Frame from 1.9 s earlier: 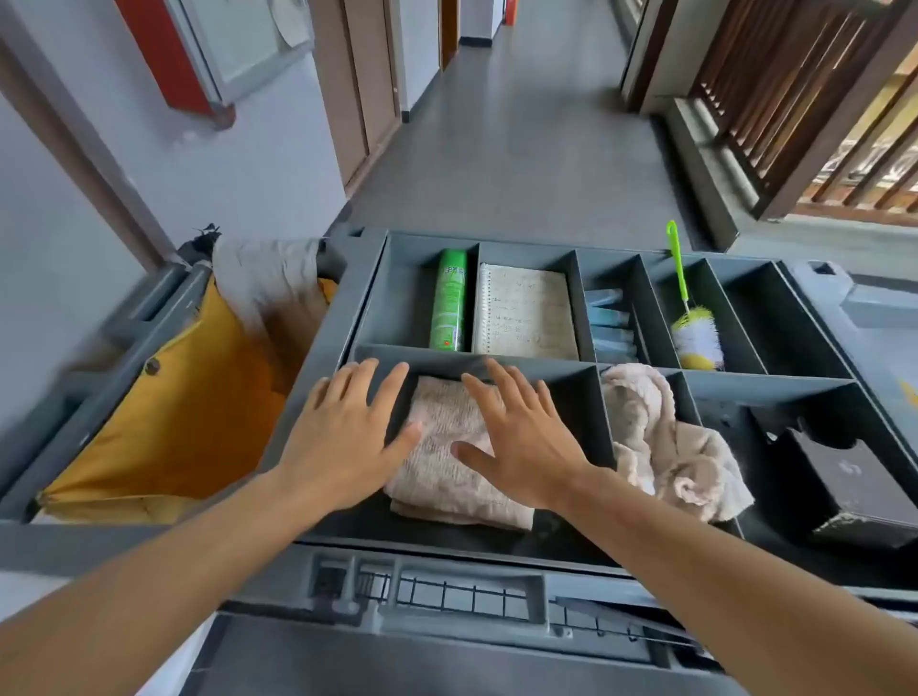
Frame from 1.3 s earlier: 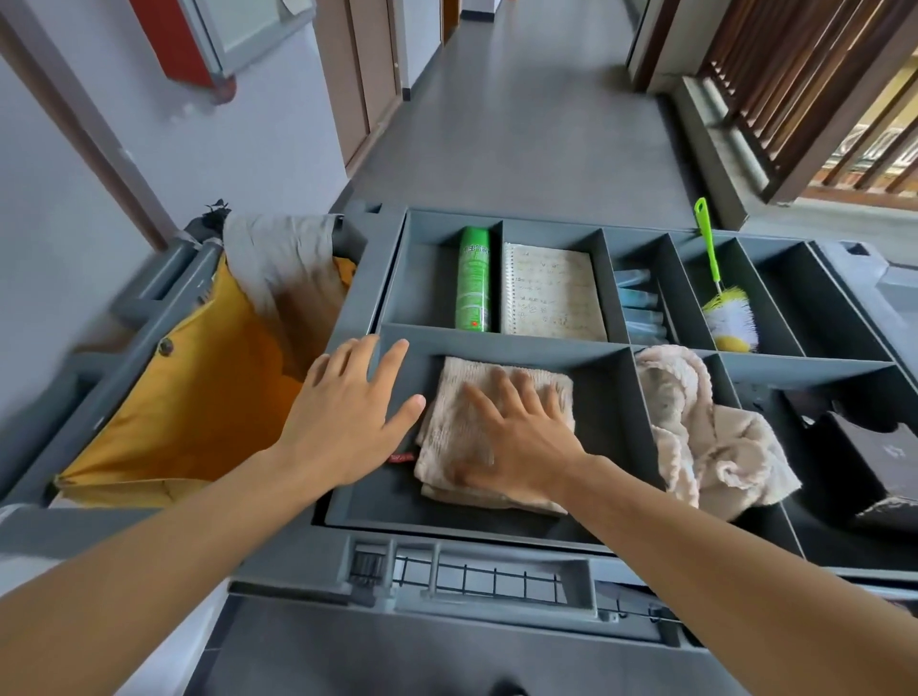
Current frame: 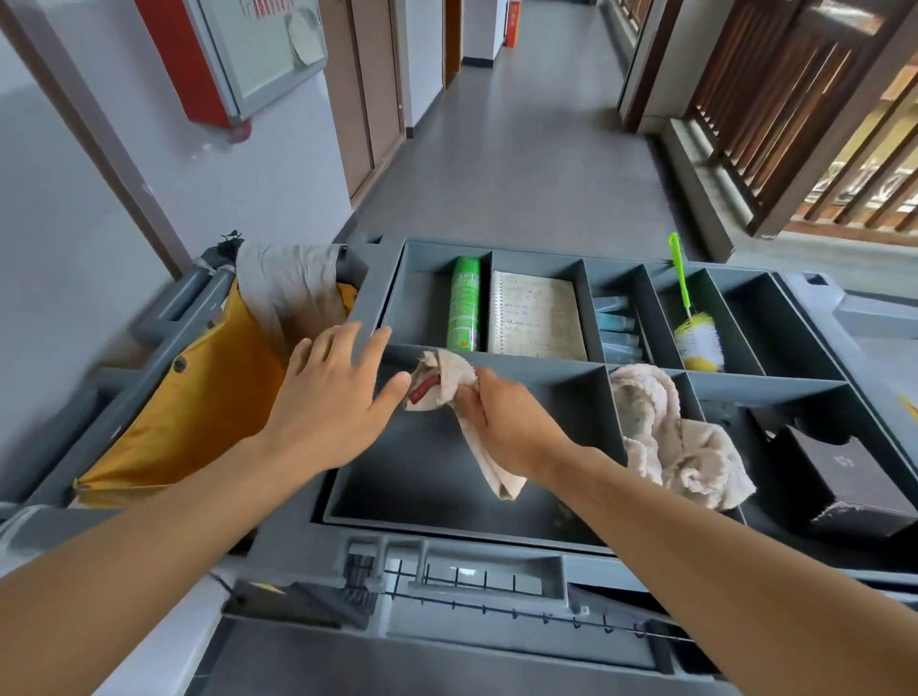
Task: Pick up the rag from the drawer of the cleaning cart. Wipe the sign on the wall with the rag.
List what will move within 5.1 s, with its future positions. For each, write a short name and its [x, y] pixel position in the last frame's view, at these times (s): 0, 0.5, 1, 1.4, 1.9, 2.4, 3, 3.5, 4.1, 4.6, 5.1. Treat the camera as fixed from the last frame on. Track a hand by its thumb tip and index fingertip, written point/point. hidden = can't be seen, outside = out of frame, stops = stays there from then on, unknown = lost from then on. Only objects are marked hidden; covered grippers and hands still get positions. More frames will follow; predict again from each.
beige rag with a red tag: [459, 402] [377, 314] [317, 315] [73, 335] hidden hidden hidden hidden hidden hidden hidden
left hand: [401, 374]/[382, 328] [327, 274]/[387, 311] [299, 230]/[369, 250] [42, 232]/[147, 254] unknown
right hand: [459, 385]/[467, 400] [377, 312]/[374, 307] [334, 340]/[306, 265] [188, 361]/[89, 263] unknown

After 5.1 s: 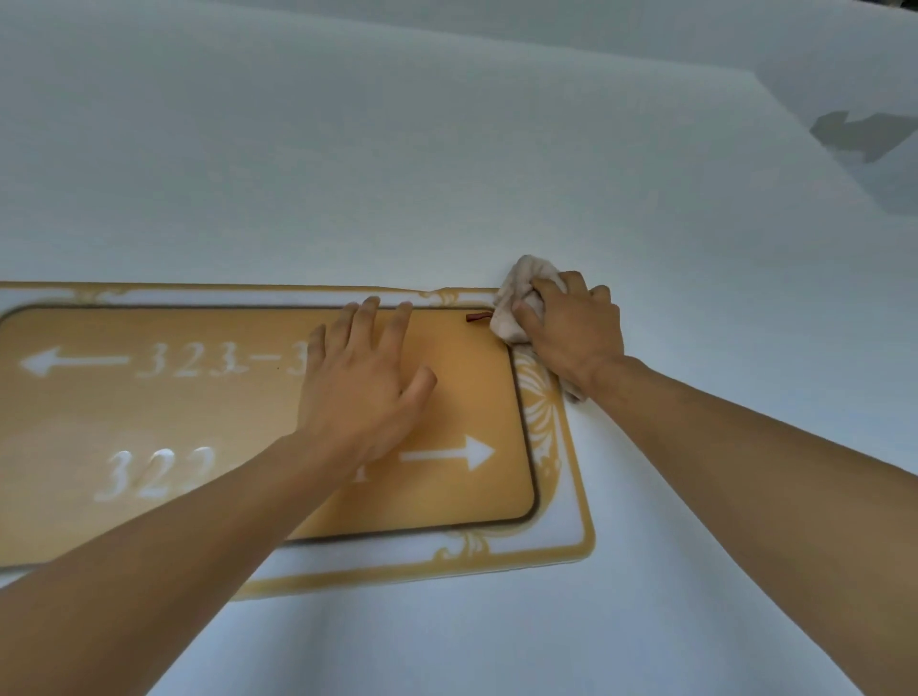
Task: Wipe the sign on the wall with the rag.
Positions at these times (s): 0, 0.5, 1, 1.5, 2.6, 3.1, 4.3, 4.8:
beige rag with a red tag: [524, 301] [535, 368] [566, 544] [557, 477] [296, 602] [29, 627] outside outside
left hand: [421, 363]/[403, 302] [478, 388]/[454, 329] [532, 418]/[504, 351] [453, 446]/[433, 382] outside outside outside outside
right hand: [525, 298]/[534, 288] [540, 374]/[548, 344] [566, 567]/[579, 506] [571, 485]/[575, 444] [298, 594]/[360, 552] outside/[94, 566] outside outside

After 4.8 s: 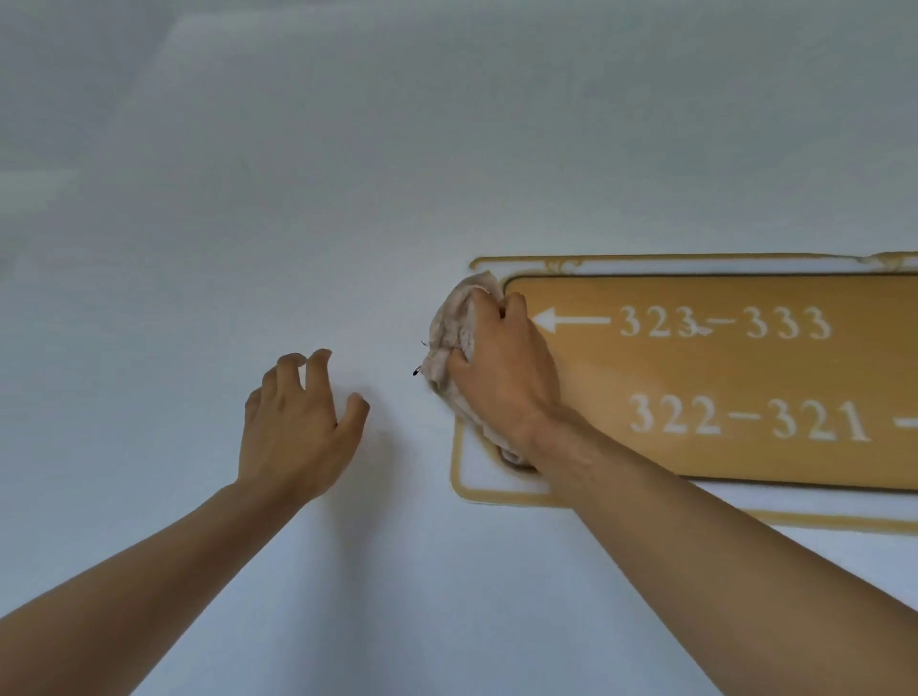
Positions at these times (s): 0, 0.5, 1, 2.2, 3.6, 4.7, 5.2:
beige rag with a red tag: [456, 344] [456, 268] [458, 288] [445, 471] [470, 254] [650, 290] [899, 292]
left hand: [351, 396]/[323, 356] [373, 329]/[360, 284] [394, 339]/[383, 294] [388, 499]/[371, 432] [423, 343]/[423, 300] [497, 285]/[479, 281] [661, 296]/[612, 269]
right hand: [458, 346]/[472, 308] [461, 253]/[471, 240] [460, 275]/[461, 275] [462, 553]/[455, 524] [459, 266]/[475, 261] [657, 249]/[644, 254] [905, 253]/[898, 265]

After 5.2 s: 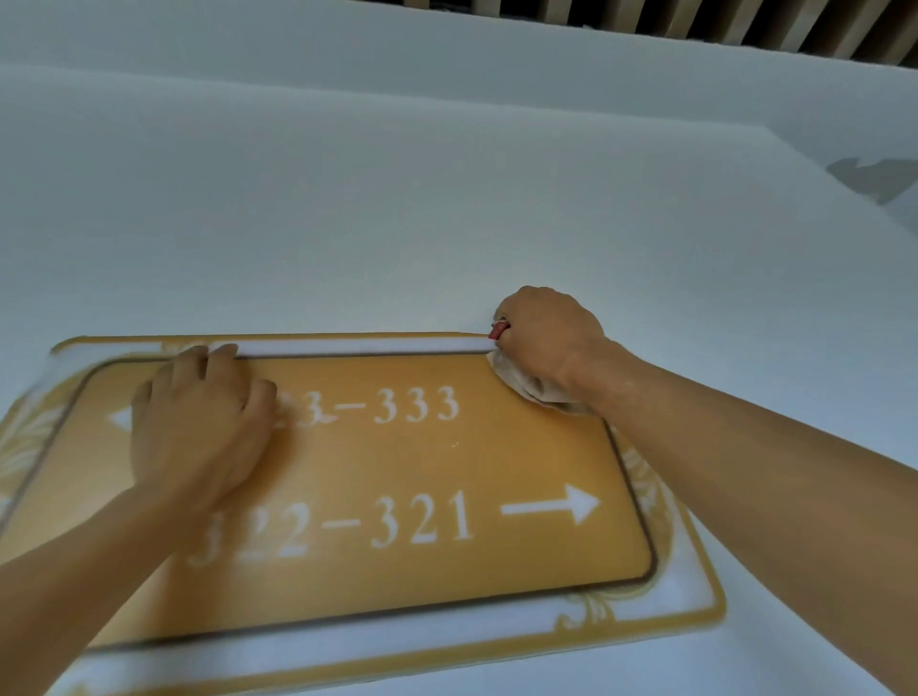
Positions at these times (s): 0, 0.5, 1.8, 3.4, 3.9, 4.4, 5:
beige rag with a red tag: [519, 373] [633, 385] [571, 416] [535, 350] [502, 356] [459, 476] [486, 481]
left hand: [257, 386]/[231, 355] [338, 401]/[305, 384] [469, 437]/[443, 388] outside [50, 591]/[61, 480] [109, 586]/[114, 494] [103, 590]/[107, 500]
right hand: [516, 336]/[515, 347] [629, 343]/[629, 356] [581, 422]/[556, 398] [542, 323]/[532, 334] [506, 356]/[498, 345] [474, 494]/[455, 470] [504, 441]/[479, 414]

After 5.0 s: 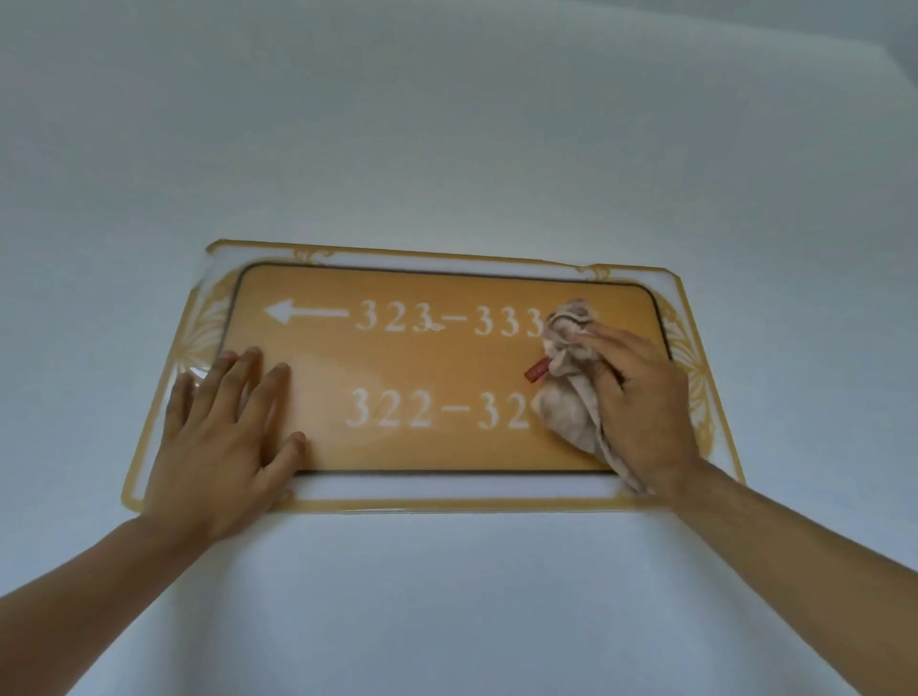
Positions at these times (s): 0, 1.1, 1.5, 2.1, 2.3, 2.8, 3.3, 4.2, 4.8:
beige rag with a red tag: [574, 387] [476, 304] [419, 428] [496, 388] [515, 297] [451, 284] [310, 369] [428, 318] [284, 275]
left hand: [296, 435]/[279, 374] [295, 432]/[280, 371] [293, 434]/[279, 373] [224, 411]/[213, 351] [183, 394]/[167, 340] [158, 397]/[144, 341] [155, 399]/[151, 348] [160, 389]/[164, 343] [118, 385]/[115, 327]
right hand: [593, 358]/[573, 334] [479, 309]/[468, 283] [445, 441]/[411, 414] [509, 352]/[501, 321] [528, 257]/[527, 242] [444, 255]/[445, 245] [312, 367]/[297, 351] [447, 273]/[443, 251] [273, 232]/[270, 231]

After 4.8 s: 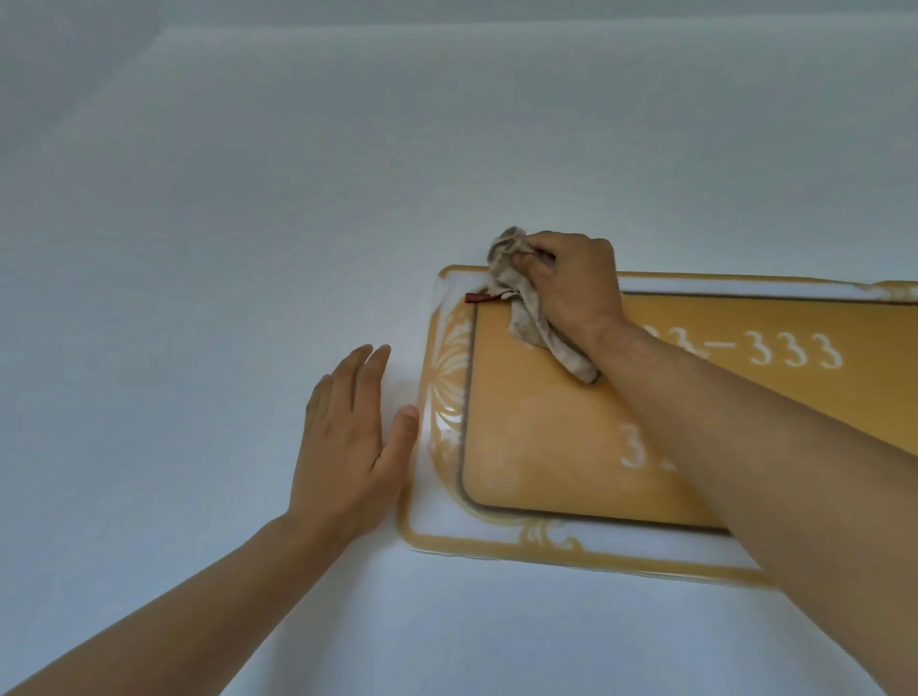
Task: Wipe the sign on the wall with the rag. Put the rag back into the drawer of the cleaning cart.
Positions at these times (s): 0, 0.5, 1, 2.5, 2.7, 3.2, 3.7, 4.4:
beige rag with a red tag: [524, 297] [474, 333] [519, 510] outside outside hidden hidden hidden
left hand: [404, 405]/[387, 347] [397, 400]/[380, 343] [379, 481]/[368, 417] outside/[833, 573] outside/[866, 563] outside unknown
right hand: [522, 253]/[512, 253] [463, 302]/[448, 294] [408, 530]/[375, 535] outside outside outside unknown

